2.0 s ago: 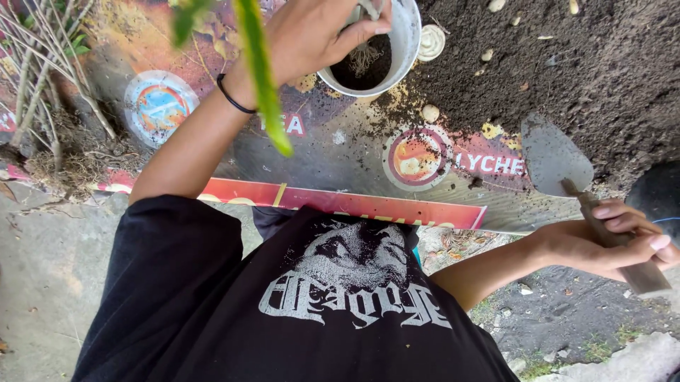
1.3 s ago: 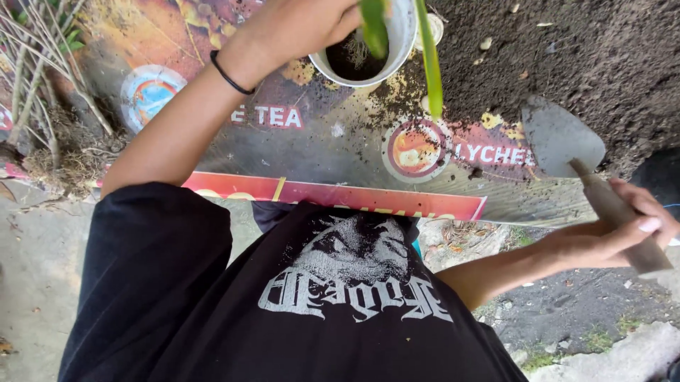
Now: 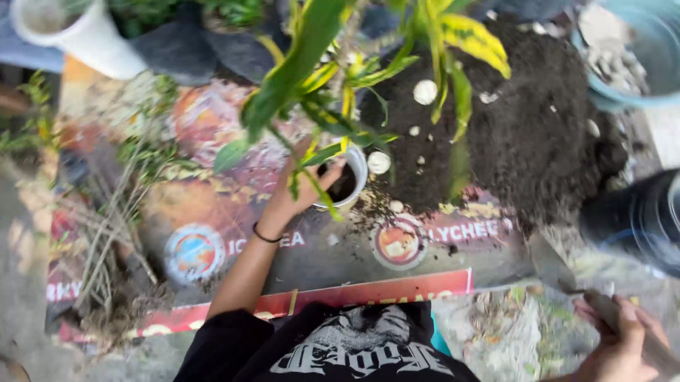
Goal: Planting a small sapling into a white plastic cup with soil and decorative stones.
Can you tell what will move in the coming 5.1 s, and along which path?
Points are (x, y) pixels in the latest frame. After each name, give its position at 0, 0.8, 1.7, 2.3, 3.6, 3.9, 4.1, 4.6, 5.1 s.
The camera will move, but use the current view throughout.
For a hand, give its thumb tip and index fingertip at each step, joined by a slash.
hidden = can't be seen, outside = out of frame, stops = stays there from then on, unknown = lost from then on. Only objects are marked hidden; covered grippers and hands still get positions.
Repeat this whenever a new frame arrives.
metal garden trowel with wooden handle: (579, 294) (548, 170) (570, 179) (553, 195) (397, 137) (389, 142) (388, 148) (356, 160) (364, 163)
sapling with green and yellow leaves: (340, 80) (300, 86) (314, 86) (334, 90) (337, 115) (336, 113) (337, 119) (326, 129) (335, 134)
left hand: (343, 166)/(338, 146) (348, 163)/(345, 146) (347, 159)/(344, 146) (345, 165)/(341, 143) (355, 160)/(350, 133) (353, 160)/(350, 134) (354, 159)/(350, 135) (351, 161)/(347, 141) (351, 159)/(352, 136)
right hand: (619, 316)/(616, 306) (565, 180)/(566, 174) (596, 195)/(598, 186) (577, 208)/(581, 201) (402, 120)/(396, 120) (384, 135)/(381, 134) (394, 138)/(389, 135) (349, 150)/(347, 149) (353, 165)/(351, 147)

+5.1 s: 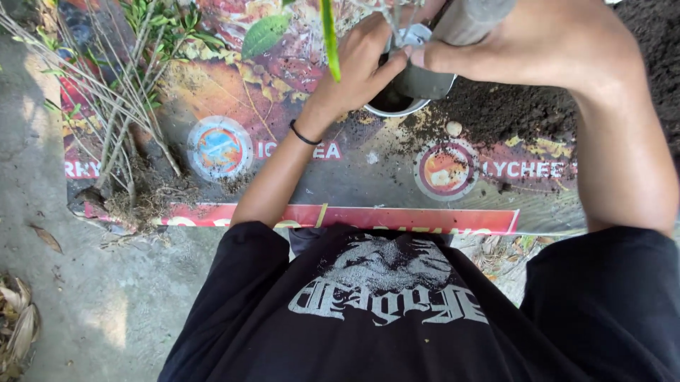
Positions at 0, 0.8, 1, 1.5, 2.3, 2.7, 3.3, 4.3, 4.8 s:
metal garden trowel with wooden handle: (438, 62) (443, 59) (443, 39) (461, 4) (449, 53) (453, 68) (458, 76) (433, 85) (431, 73)
sapling with green and yellow leaves: (388, 15) (371, 17) (349, 17) (347, 27) (357, 29) (351, 27) (372, 25) stops
left hand: (404, 56)/(411, 21) (404, 64)/(397, 33) (398, 68)/(386, 43) (384, 67)/(381, 52) (406, 55)/(398, 40) (387, 62)/(378, 59) (401, 54)/(392, 40) (404, 53)/(397, 29) (400, 58)/(388, 33)
right hand: (421, 64)/(422, 34) (438, 36)/(444, 22) (408, 64)/(422, 39) (426, 3)/(434, 30) outside/(466, 15) outside/(470, 13) (426, 82)/(444, 78) (424, 109)/(433, 65) (428, 97)/(423, 51)

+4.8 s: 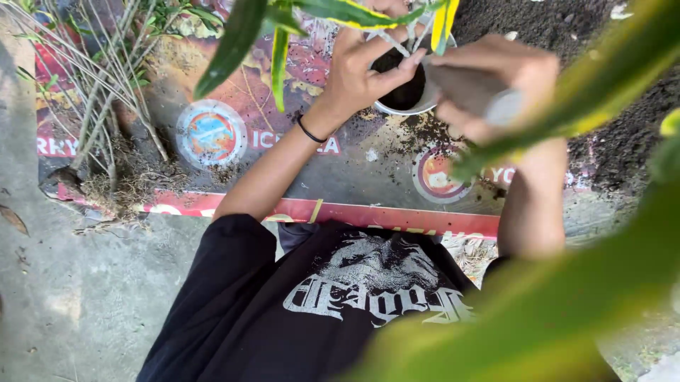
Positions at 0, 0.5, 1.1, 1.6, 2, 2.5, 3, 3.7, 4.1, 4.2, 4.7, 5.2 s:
metal garden trowel with wooden handle: (452, 80) (471, 57) (514, 122) (427, 124) (438, 115) (445, 103) (465, 87) (442, 92) (646, 129) (623, 174) (574, 160) (610, 174)
sapling with green and yellow leaves: (388, 21) (397, 25) (399, 29) (402, 28) (397, 25) (399, 23) (393, 27) (393, 21) (389, 20) (379, 15) (366, 13) (372, 10)
left hand: (416, 58)/(407, 30) (420, 61)/(412, 35) (419, 62)/(416, 35) (419, 67)/(413, 42) (418, 68)/(416, 40) (418, 66)/(416, 39) (417, 67)/(417, 42) (416, 66)/(417, 39) (414, 71)/(416, 45) (415, 70)/(416, 44) (418, 58)/(418, 34) (418, 62)/(417, 37)
right hand: (445, 103)/(447, 56) (477, 76)/(472, 42) (532, 172)/(543, 137) (441, 167)/(434, 136) (464, 159)/(453, 125) (469, 148)/(445, 113) (485, 125)/(476, 101) (449, 109)/(456, 83) outside/(666, 195) outside/(668, 209) (627, 171)/(609, 166) (664, 189)/(645, 182)

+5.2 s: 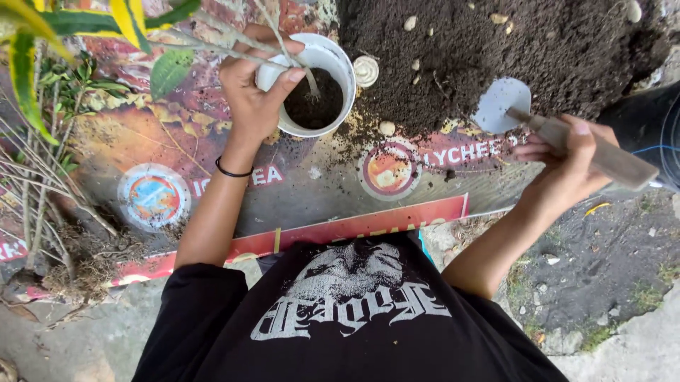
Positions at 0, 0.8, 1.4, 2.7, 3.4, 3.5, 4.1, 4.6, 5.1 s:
metal garden trowel with wooden handle: (534, 122) (419, 33) (336, 80) (346, 110) (335, 118) (341, 115) (334, 132) (321, 141) (333, 129)
sapling with green and yellow leaves: (239, 34) (270, 37) (275, 46) (277, 42) (279, 43) (277, 44) (268, 36) stops
right hand: (583, 125)/(570, 120) outside/(455, 10) (335, 63)/(352, 60) (379, 156)/(348, 125) (366, 150)/(344, 116) (367, 146)/(346, 114) (343, 161)/(333, 134) (340, 179)/(316, 156) (356, 172)/(339, 143)

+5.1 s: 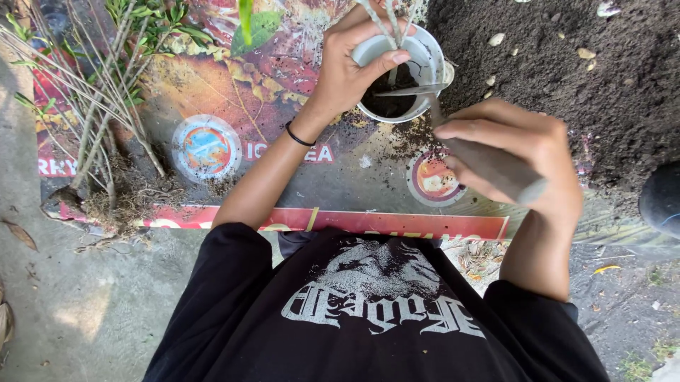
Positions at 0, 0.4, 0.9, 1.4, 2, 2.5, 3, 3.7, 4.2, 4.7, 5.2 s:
metal garden trowel with wooden handle: (440, 119) (458, 119) (449, 89) (448, 103) (478, 99) (466, 95) (466, 79) (483, 76) (463, 82) (442, 106) (451, 99)
sapling with green and yellow leaves: (389, 17) (386, 14) (404, 21) (387, 22) (396, 14) (390, 11) (401, 4) outside (378, 4) (384, 10) (389, 10)
left hand: (410, 57)/(410, 31) (410, 61)/(409, 33) (410, 61)/(410, 37) (404, 64)/(405, 36) (409, 59)/(410, 29) (406, 62)/(404, 38) (406, 66)/(405, 38) (399, 75)/(404, 38) (403, 73)/(403, 42) (401, 75)/(405, 39) (403, 76)/(400, 47)
right hand: (449, 166)/(444, 133) (468, 160)/(457, 126) (460, 110)/(471, 72) (473, 118)/(470, 91) (507, 113)/(506, 88) (505, 116)/(494, 88) (516, 103)/(499, 82) (544, 111)/(543, 85) (521, 112)/(520, 94) (456, 129)/(474, 92) (490, 91)/(495, 80)

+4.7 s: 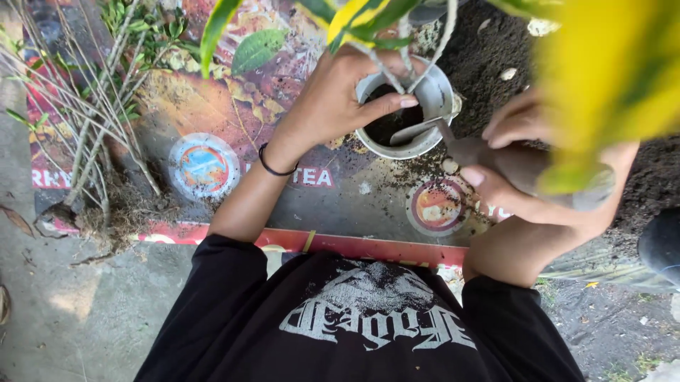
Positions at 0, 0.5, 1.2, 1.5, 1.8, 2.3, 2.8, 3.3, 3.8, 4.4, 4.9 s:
metal garden trowel with wooden handle: (455, 144) (464, 139) (447, 124) (440, 130) (450, 187) (463, 147) (473, 172) (438, 152) (445, 143) (442, 143) (418, 121)
sapling with green and yellow leaves: (398, 37) (402, 36) (390, 34) (389, 37) (395, 54) (404, 46) (416, 43) (414, 32) (409, 33) (398, 26) (402, 27)
left hand: (411, 103)/(417, 68) (413, 104)/(411, 74) (412, 95)/(412, 59) (411, 97)/(409, 63) (413, 117)/(412, 70) (421, 107)/(420, 72) (426, 92)/(422, 69) (423, 91)/(422, 66) stops
right hand: (468, 170)/(488, 134) (506, 138)/(511, 125) (477, 155)/(490, 151) (429, 188)/(454, 180) (411, 177)/(434, 186) (489, 200)/(511, 219) (481, 252)/(507, 257) (420, 215)/(448, 231) (412, 220)/(447, 228) (418, 211)/(453, 218) (392, 174)/(426, 181)

